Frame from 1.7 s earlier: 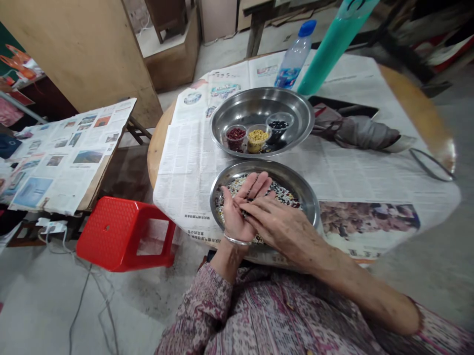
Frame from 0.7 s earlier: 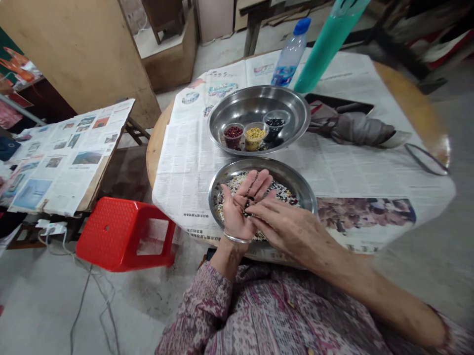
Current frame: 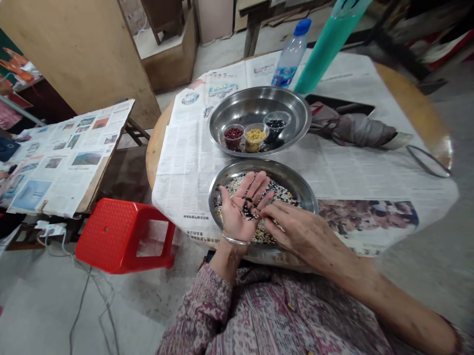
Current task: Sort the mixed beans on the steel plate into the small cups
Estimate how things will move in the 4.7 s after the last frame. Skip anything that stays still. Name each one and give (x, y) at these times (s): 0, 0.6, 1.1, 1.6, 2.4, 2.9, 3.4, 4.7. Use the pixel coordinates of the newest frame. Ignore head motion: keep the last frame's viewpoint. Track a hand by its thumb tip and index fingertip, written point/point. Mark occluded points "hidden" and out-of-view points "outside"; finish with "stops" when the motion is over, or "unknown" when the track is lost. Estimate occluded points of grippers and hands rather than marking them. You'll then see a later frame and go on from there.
right hand: (266, 219)/(261, 222) (263, 217)/(259, 222) (254, 221)/(250, 223) (266, 221)/(264, 225) (254, 214)/(252, 217) (254, 213)/(249, 213) (255, 211)/(253, 214) (258, 207)/(256, 210)

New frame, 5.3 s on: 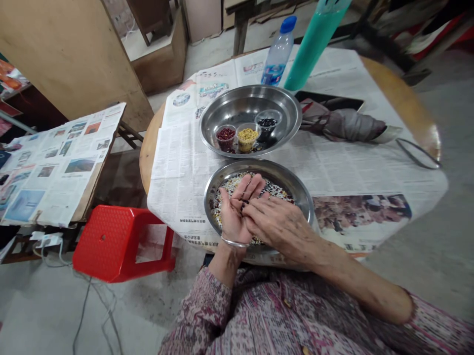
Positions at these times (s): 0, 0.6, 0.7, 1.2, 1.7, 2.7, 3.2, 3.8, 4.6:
left hand: (221, 188)/(252, 175) (226, 183)/(229, 201) (226, 175)/(229, 192) (250, 59)/(259, 90) (268, 72)/(286, 89) (271, 106)/(294, 102) (276, 105)/(300, 97) (244, 198)/(252, 195) (262, 211)/(270, 204)
right hand: (249, 215)/(246, 218) (268, 215)/(271, 220) (269, 214)/(269, 219) (280, 217)/(275, 220) (281, 216)/(276, 219) (280, 214)/(277, 219) (280, 215)/(277, 219) (284, 214)/(285, 220) (286, 213)/(285, 219)

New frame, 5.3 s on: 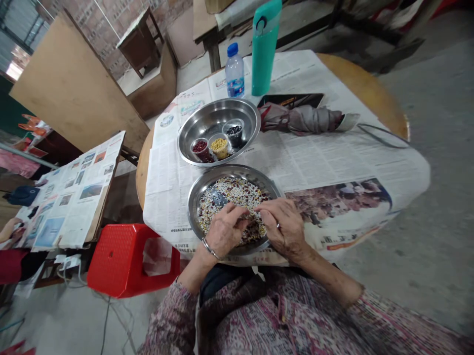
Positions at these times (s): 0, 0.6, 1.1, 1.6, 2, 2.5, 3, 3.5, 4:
left hand: (247, 220)/(251, 215) (253, 211)/(248, 187) (251, 234)/(241, 198) (246, 201)/(250, 194) (224, 220)/(231, 221) (234, 214)/(229, 197) (241, 216)/(247, 218) (214, 221)/(219, 222) (208, 224)/(212, 224)
right hand: (263, 213)/(254, 214) (262, 212)/(254, 213) (261, 212)/(253, 213) (261, 212)/(254, 215) (260, 212)/(253, 215) (260, 212)/(254, 216) (261, 212)/(255, 216) (254, 216)/(253, 221) (229, 221)/(226, 220)

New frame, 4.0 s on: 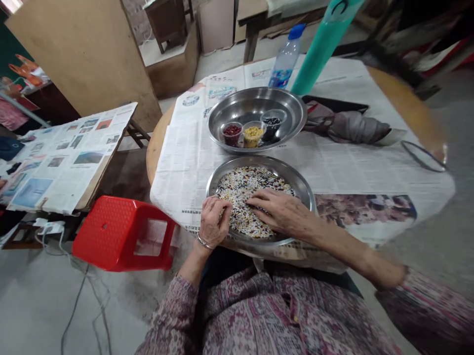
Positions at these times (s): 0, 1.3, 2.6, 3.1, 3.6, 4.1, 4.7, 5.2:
right hand: (253, 208)/(248, 207) (235, 219)/(227, 216) (259, 205)/(254, 199) (228, 211)/(223, 210) (258, 215)/(249, 208) (259, 183)/(246, 181) (259, 221)/(256, 220) (231, 203)/(225, 198)

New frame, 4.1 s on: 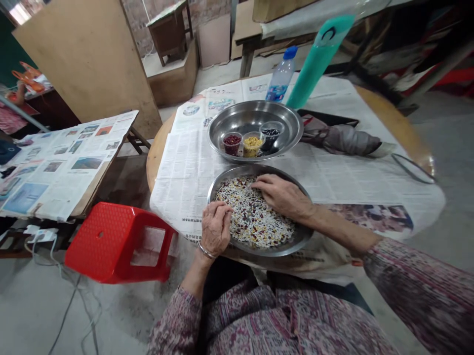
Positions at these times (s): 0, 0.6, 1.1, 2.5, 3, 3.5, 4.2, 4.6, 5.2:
right hand: (260, 191)/(247, 190) (262, 230)/(258, 229) (233, 211)/(226, 206) (247, 203)/(249, 209) (231, 137)/(230, 139) (227, 137)/(227, 139) (242, 194)/(237, 195) (232, 214)/(229, 214) (242, 218)/(239, 220)

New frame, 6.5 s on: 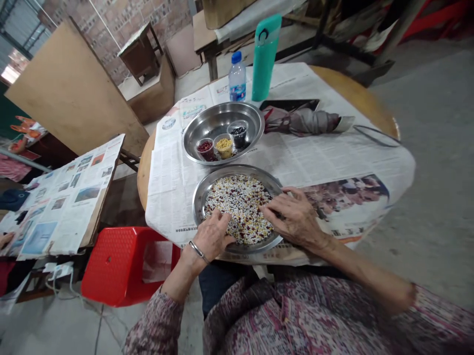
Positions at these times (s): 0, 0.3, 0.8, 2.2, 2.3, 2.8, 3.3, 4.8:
left hand: (233, 239)/(233, 223) (247, 214)/(251, 206) (259, 228)/(269, 227) (237, 234)/(242, 231) (231, 229)/(236, 224) (228, 223)/(236, 220) (231, 222)/(235, 223) (220, 230)/(222, 229)
right hand: (262, 208)/(268, 217) (273, 204)/(267, 212) (275, 203)/(265, 208) (273, 203)/(264, 208) (272, 203)/(264, 208) (271, 204)/(264, 210) stops

